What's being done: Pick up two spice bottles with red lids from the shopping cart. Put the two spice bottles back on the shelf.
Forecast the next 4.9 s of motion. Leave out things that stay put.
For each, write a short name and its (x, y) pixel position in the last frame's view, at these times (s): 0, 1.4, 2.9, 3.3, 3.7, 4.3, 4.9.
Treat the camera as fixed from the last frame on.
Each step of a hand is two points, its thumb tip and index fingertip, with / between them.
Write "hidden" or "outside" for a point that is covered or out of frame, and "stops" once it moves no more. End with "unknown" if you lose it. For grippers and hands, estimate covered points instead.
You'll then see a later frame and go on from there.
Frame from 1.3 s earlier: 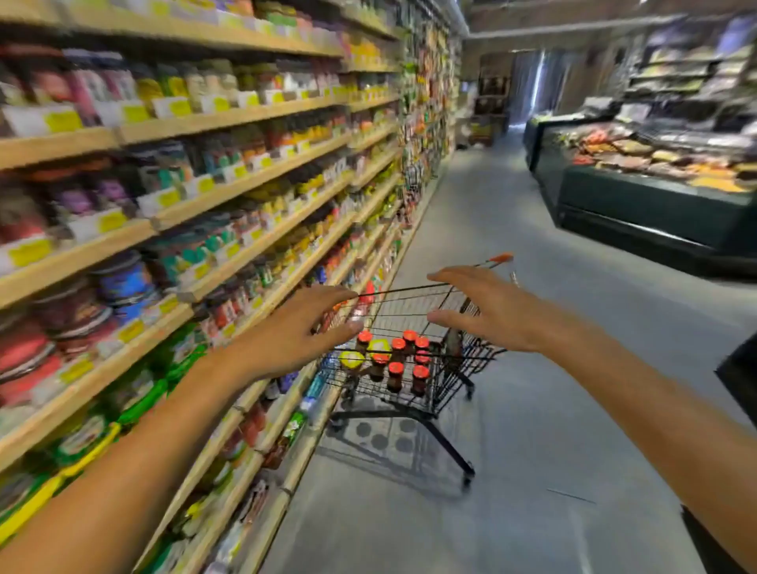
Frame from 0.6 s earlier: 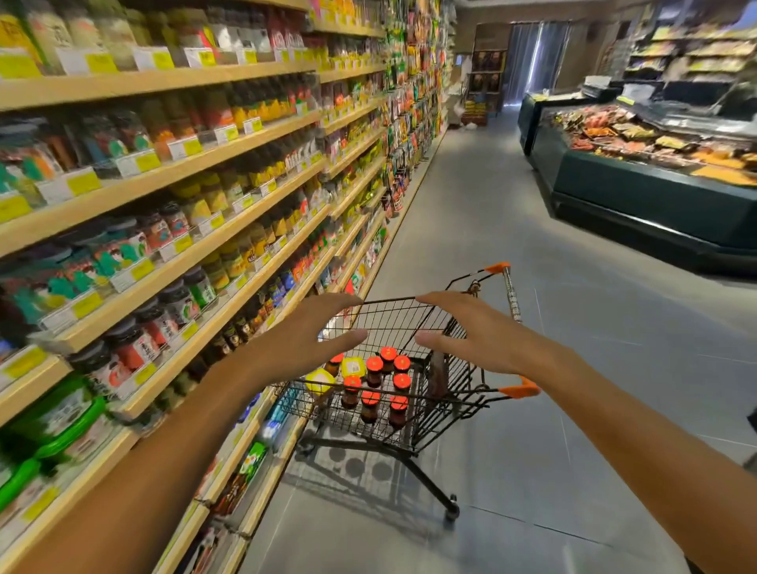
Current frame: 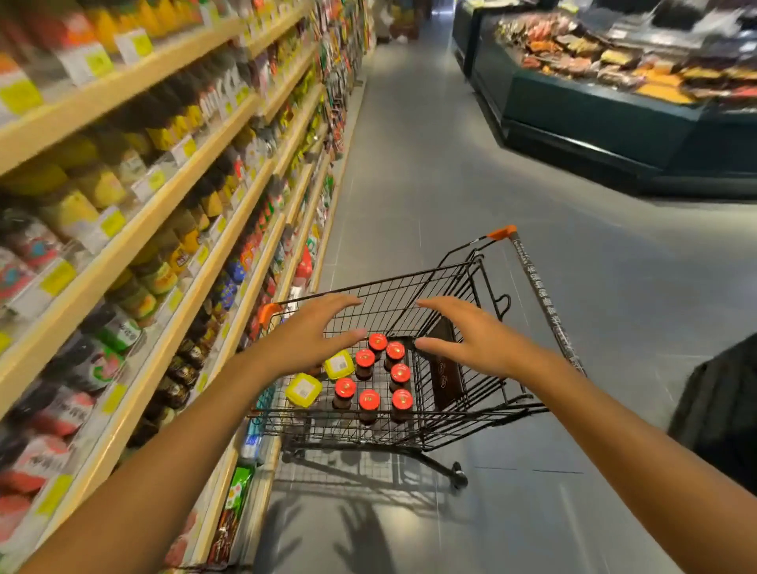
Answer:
red-lidded dark sauce jar: (402, 405) (399, 402) (409, 340) (396, 249) (364, 184) (249, 149) hidden
red-lidded dark sauce jar: (369, 405) (369, 406) (364, 366) (325, 262) (286, 205) (138, 224) hidden
left hand: (365, 331)/(363, 298) (374, 389)/(372, 372) (369, 362)/(366, 337) (340, 264)/(317, 228) (304, 204)/(272, 162) (189, 203)/(87, 153) unknown
right hand: (418, 339)/(418, 296) (400, 419)/(398, 392) (401, 358)/(407, 332) (382, 269)/(396, 240) (349, 198)/(368, 163) (238, 174)/(232, 121) unknown

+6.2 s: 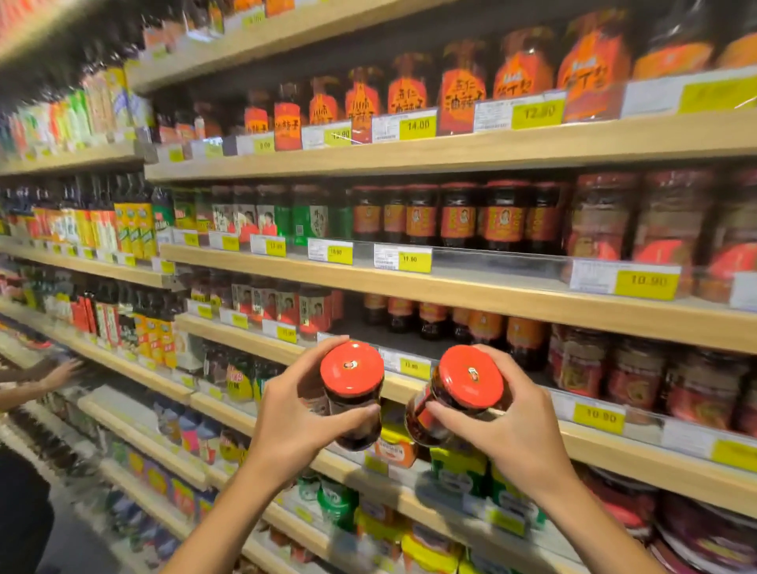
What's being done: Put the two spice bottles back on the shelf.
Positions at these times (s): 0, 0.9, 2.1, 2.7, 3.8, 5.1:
red-lidded dark sauce jar: (455, 393) (308, 215) (373, 207) (381, 209) (390, 209) (362, 207)
red-lidded dark sauce jar: (352, 392) (248, 257) (259, 190) (277, 188) (320, 205) (317, 202)
left hand: (376, 412)/(350, 341) (273, 278)/(262, 216) (283, 204)/(253, 156) (303, 199)/(270, 155) (345, 211)/(326, 189) (355, 250)/(367, 225)
right hand: (433, 419)/(460, 354) (316, 232)/(370, 186) (371, 203)/(404, 222) (355, 200)/(413, 201) (381, 228)/(425, 216) (392, 233)/(429, 207)

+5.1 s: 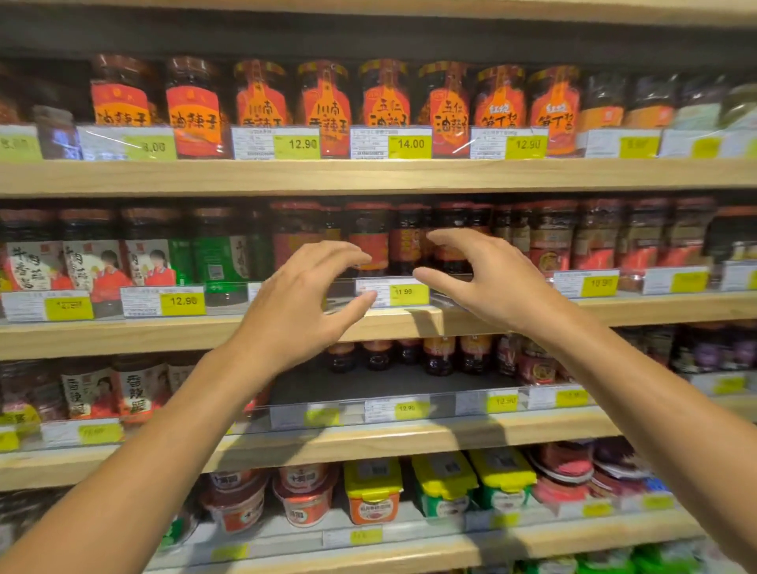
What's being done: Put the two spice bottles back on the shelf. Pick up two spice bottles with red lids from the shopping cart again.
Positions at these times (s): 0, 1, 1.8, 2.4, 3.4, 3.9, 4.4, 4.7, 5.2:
left hand: (372, 293)/(369, 260) outside outside outside outside outside outside outside outside
right hand: (417, 268)/(429, 233) outside outside outside outside outside outside outside outside

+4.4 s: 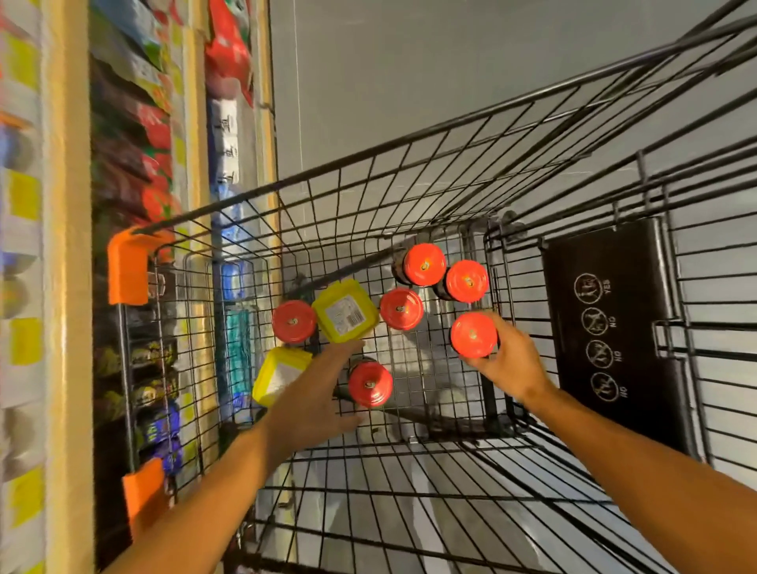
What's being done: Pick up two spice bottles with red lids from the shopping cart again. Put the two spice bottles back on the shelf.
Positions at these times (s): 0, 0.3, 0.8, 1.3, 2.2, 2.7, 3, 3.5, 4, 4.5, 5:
red-lidded dark sauce jar: (473, 335) (459, 371) (454, 378) (528, 333) hidden hidden hidden hidden hidden hidden hidden
red-lidded dark sauce jar: (370, 383) (371, 385) (372, 380) (264, 363) hidden hidden hidden hidden hidden hidden hidden
left hand: (367, 414)/(363, 340) (364, 428)/(368, 355) (379, 408)/(384, 362) (328, 428)/(249, 324) unknown
right hand: (459, 363)/(469, 318) (439, 398)/(456, 351) (437, 408)/(450, 355) (480, 436)/(508, 288) unknown

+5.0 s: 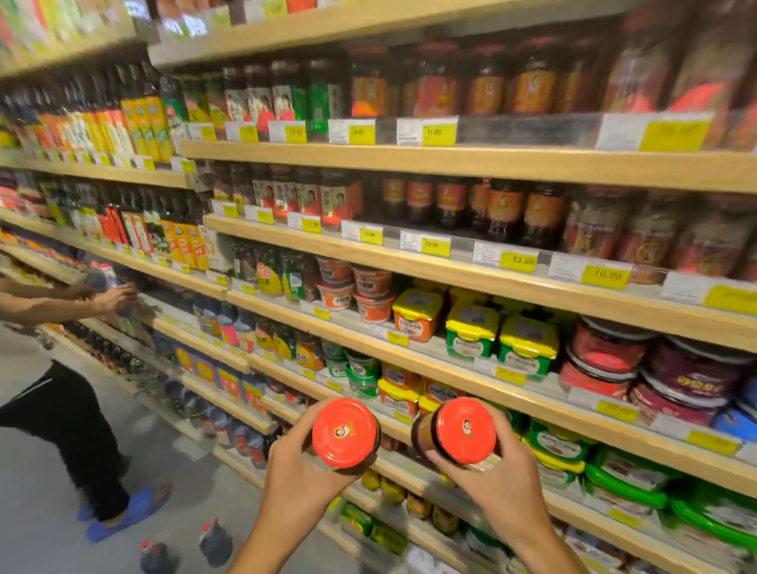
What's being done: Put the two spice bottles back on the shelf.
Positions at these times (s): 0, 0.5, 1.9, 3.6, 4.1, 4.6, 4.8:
red-lidded dark sauce jar: (455, 432) (478, 316) (548, 72) (545, 86) stops
red-lidded dark sauce jar: (347, 437) (377, 302) (426, 65) hidden hidden (482, 86) (482, 86)
left hand: (377, 466)/(349, 407) (400, 340)/(386, 280) (452, 81)/(417, 21) unknown
right hand: (423, 465)/(461, 402) (433, 341)/(484, 284) (502, 89)/(555, 62) unknown

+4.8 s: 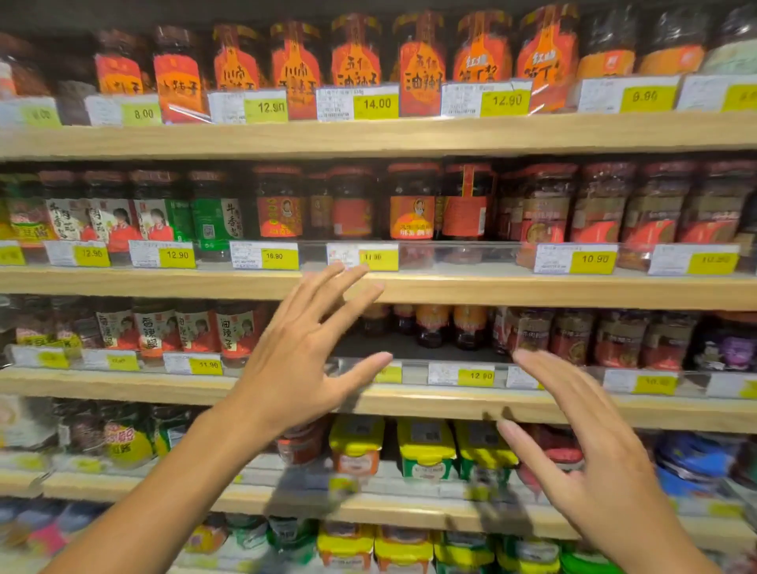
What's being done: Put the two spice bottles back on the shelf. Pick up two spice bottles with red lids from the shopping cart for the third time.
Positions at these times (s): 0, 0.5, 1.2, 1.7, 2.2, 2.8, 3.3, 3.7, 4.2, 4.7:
left hand: (387, 351)/(381, 284) (396, 507)/(410, 433) outside unknown
right hand: (504, 433)/(512, 358) (471, 522)/(479, 447) outside unknown

